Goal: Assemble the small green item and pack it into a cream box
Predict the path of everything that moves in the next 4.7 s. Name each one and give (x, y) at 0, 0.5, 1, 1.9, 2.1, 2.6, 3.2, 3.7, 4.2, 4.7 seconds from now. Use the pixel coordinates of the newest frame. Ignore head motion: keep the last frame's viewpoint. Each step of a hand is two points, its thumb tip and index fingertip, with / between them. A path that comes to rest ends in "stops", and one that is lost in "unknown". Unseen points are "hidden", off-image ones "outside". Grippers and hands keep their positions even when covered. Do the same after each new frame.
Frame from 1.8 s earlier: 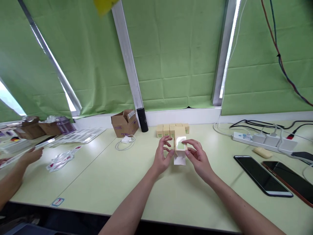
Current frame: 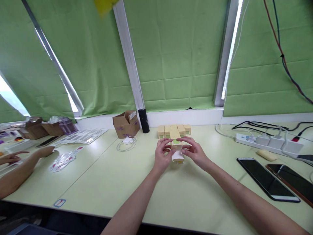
left hand: (176, 149)/(173, 141) (179, 151)/(176, 142) (180, 151)/(178, 143) (185, 161)/(178, 140) (180, 155)/(177, 141) (178, 152)/(174, 142) (177, 151)/(174, 143) (179, 152)/(174, 143) (178, 150)/(174, 143) (178, 150)/(174, 143)

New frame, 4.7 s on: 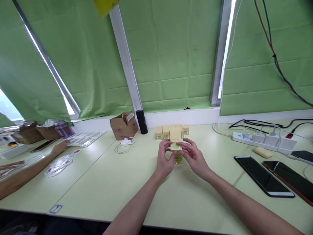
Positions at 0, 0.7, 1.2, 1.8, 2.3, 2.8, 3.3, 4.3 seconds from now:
small cream cardboard box: (176, 140) (168, 138) (166, 139) (168, 151) (168, 152) (175, 157) (180, 160) (180, 160)
small green item: (179, 158) (179, 158) (179, 158) (178, 157) (181, 156) (187, 142) (185, 142) (187, 144)
left hand: (176, 151)/(172, 143) (172, 147)/(165, 140) (168, 146)/(161, 139) (167, 155)/(161, 143) (165, 146)/(166, 143) (172, 150)/(171, 142) (177, 153)/(176, 143) (170, 157)/(175, 143)
right hand: (181, 150)/(178, 144) (178, 161)/(177, 142) (179, 159)/(179, 145) (183, 159)/(179, 149) (182, 158)/(181, 149) (186, 143)/(187, 138) (186, 145)/(186, 139) (187, 145)/(186, 142)

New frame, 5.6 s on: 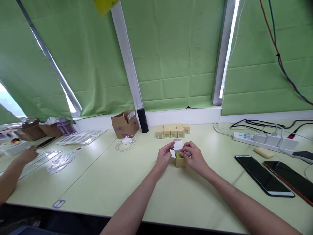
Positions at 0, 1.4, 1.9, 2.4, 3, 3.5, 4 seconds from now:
left hand: (171, 156)/(175, 142) (178, 151)/(175, 142) (179, 153)/(174, 142) (178, 153)/(172, 142) (178, 154)/(174, 147) (176, 154)/(176, 151) (173, 154)/(175, 151)
right hand: (182, 152)/(180, 155) (188, 150)/(187, 144) (186, 151)/(186, 145) (183, 151)/(185, 145) (182, 153)/(184, 146) (185, 153)/(184, 147) (185, 154)/(184, 153)

